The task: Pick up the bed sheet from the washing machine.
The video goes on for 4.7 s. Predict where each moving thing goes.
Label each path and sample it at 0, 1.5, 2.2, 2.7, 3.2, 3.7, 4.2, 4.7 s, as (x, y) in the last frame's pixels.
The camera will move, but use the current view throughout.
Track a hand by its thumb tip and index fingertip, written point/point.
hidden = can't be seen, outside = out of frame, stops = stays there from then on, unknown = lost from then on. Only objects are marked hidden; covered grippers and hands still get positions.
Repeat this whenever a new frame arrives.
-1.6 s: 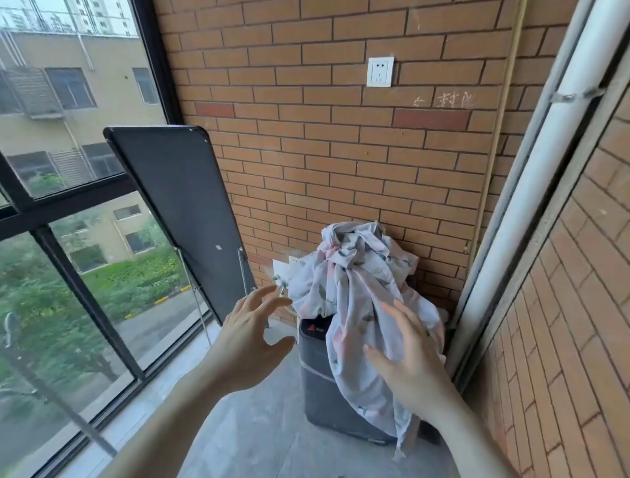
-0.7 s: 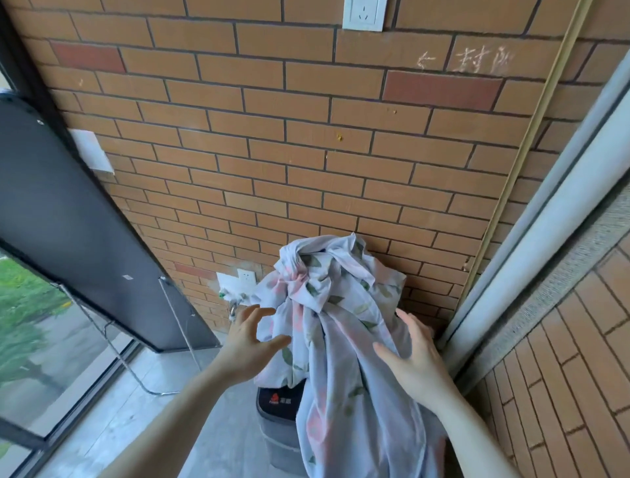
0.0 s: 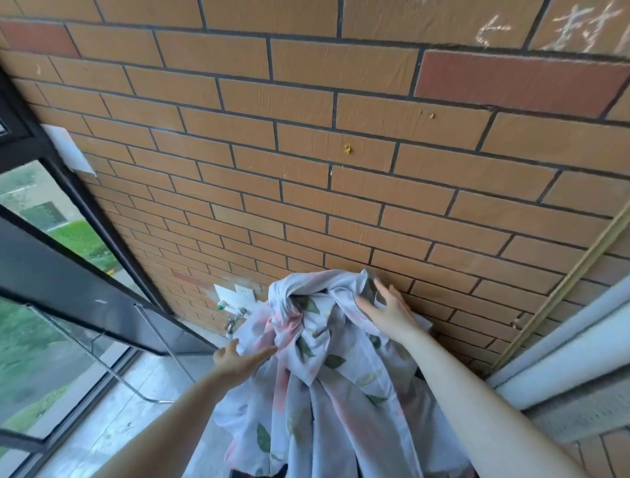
floral bed sheet: (330, 375) (339, 389) (361, 380) (382, 392) (374, 414) (391, 380) (401, 359) (416, 385)
left hand: (275, 344)/(238, 339) (295, 377)/(294, 373) (317, 389)/(323, 378) (348, 410)/(352, 391) (330, 419)/(307, 429) (358, 380)/(366, 355) (362, 363)/(366, 320) unknown
right hand: (355, 295)/(373, 277) (374, 361)/(381, 361) (404, 371)/(414, 375) (427, 390)/(437, 405) (417, 405)/(416, 393) (464, 358)/(466, 354) (558, 333)/(547, 324) unknown

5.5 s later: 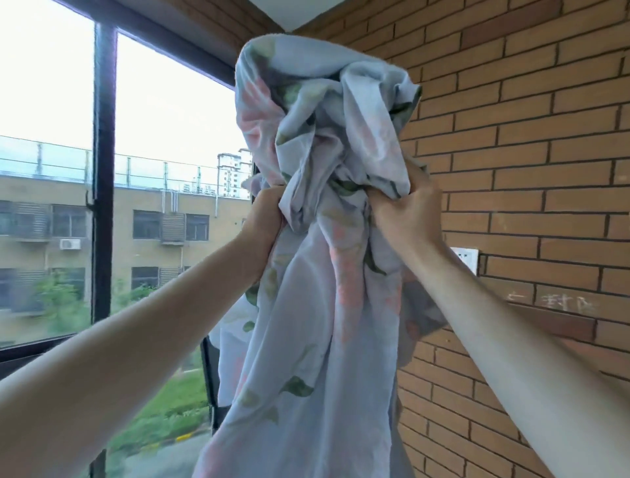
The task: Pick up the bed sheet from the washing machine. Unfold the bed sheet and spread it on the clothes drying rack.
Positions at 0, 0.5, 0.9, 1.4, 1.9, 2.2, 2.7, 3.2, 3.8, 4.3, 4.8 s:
floral bed sheet: (320, 271) (200, 437) outside hidden hidden hidden hidden hidden hidden hidden hidden
left hand: (289, 200)/(298, 194) (178, 369)/(163, 352) unknown
right hand: (374, 186)/(370, 180) (252, 337)/(269, 343) outside unknown

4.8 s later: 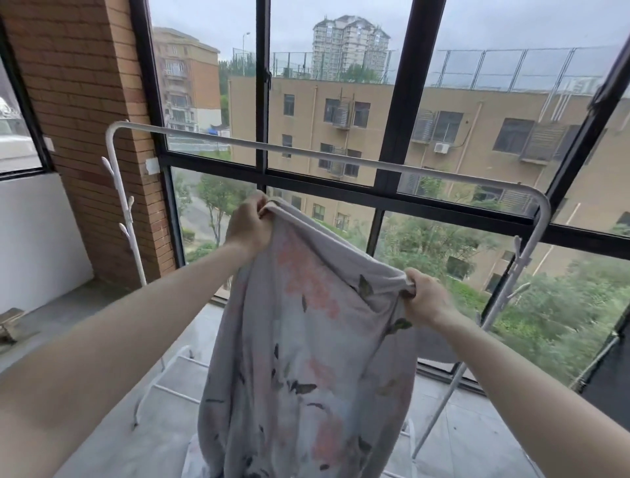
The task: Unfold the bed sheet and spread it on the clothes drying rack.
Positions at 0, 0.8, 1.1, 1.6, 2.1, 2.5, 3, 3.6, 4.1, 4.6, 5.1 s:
floral bed sheet: (310, 350) (305, 364) (315, 365) (299, 320) (280, 279) (292, 266) (249, 225) (201, 247) (153, 295) (175, 354) (161, 349)
left hand: (266, 209)/(270, 214) (287, 349)/(282, 331) (278, 353)/(278, 359) (227, 155)/(239, 146) (293, 121)/(292, 140) (238, 233)/(226, 237) (220, 107)/(203, 129) (155, 140)/(163, 150) (168, 244)/(160, 241) (155, 300)/(146, 306) (116, 301)/(96, 289)
right hand: (402, 293)/(397, 286) (332, 249)/(309, 236) (361, 253)/(337, 242) (408, 267)/(387, 259) (318, 197)/(329, 216) (324, 184)/(313, 192) (311, 122)/(304, 136) (275, 161)/(278, 165) (204, 214)/(175, 214) (235, 272)/(234, 279) (264, 263)/(250, 273)

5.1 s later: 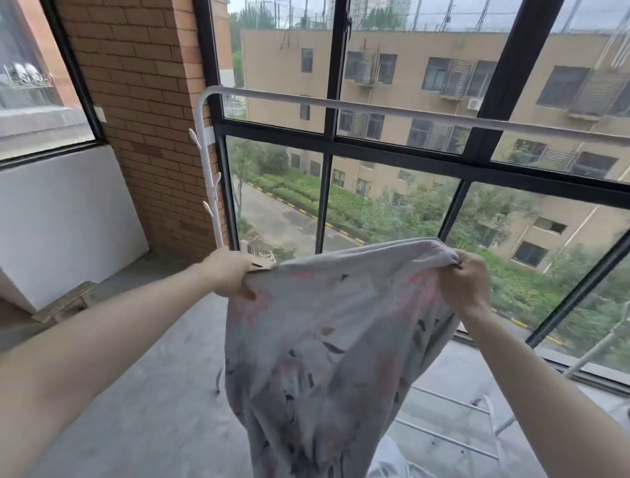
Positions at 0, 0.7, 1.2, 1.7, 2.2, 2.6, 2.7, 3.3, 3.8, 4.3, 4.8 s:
floral bed sheet: (335, 355) (337, 292) (333, 317) (328, 377) (318, 382) (348, 332) (363, 311) (342, 378) (326, 452) (332, 441) (332, 434)
left hand: (265, 297)/(238, 283) (241, 126)/(246, 143) (235, 184)/(233, 196) (322, 278)/(336, 280) (332, 253)/(349, 258) (286, 211)/(294, 217) (286, 195)/(289, 204) (312, 300)/(326, 284) (350, 369)/(344, 376) (348, 359)/(349, 365) (252, 366)/(240, 382)
right hand: (444, 260)/(434, 272) (479, 208)/(468, 218) (446, 219)/(442, 234) (363, 283)/(365, 288) (352, 379)/(360, 369) (528, 235)/(516, 226) (531, 155)/(509, 154) (426, 259)/(411, 260) (355, 390)/(346, 393) (356, 449)/(370, 419) (389, 353)/(377, 354)

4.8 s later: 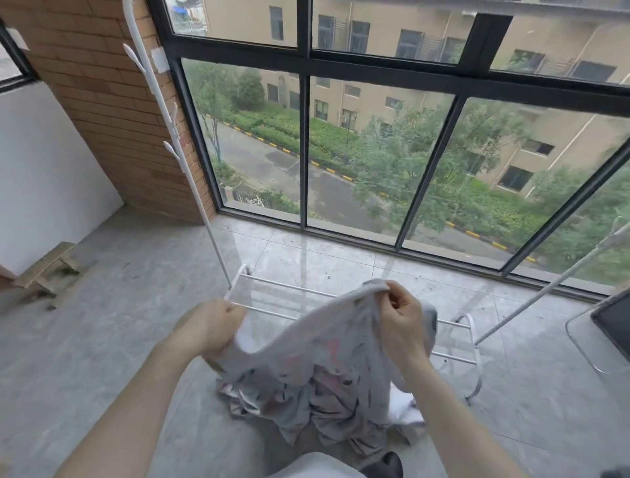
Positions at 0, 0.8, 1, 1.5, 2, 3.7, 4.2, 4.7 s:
floral bed sheet: (325, 370) (322, 380) (324, 371) (345, 339) (337, 290) outside outside (237, 4)
left hand: (236, 314)/(227, 331) (310, 303)/(304, 308) (325, 278)/(314, 290) (320, 214)/(301, 229) (332, 137)/(317, 156) unknown
right hand: (379, 288)/(367, 291) (355, 342)/(369, 310) (352, 412)/(377, 365) (415, 328)/(408, 328) (390, 299)/(390, 314) outside outside outside

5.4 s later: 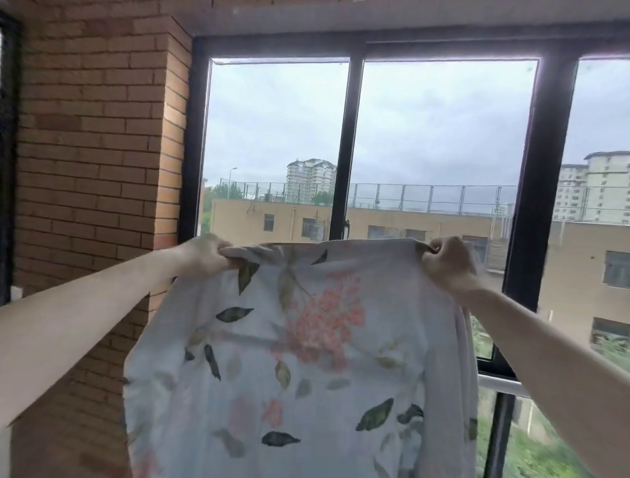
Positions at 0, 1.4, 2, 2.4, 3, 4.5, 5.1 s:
floral bed sheet: (310, 365) (246, 362) (269, 377) (307, 307) (303, 268) (281, 399) (282, 465)
left hand: (249, 265)/(232, 271) (224, 182)/(227, 193) (224, 180)/(214, 182) (200, 182)/(183, 182) (218, 145)/(216, 140) (291, 327)/(255, 342) (293, 327)/(264, 356)
right hand: (428, 253)/(428, 263) (326, 400)/(330, 410) (370, 332)/(355, 323) (460, 157)/(452, 139) (382, 142)/(385, 138) (289, 296)/(287, 296) outside/(460, 452)

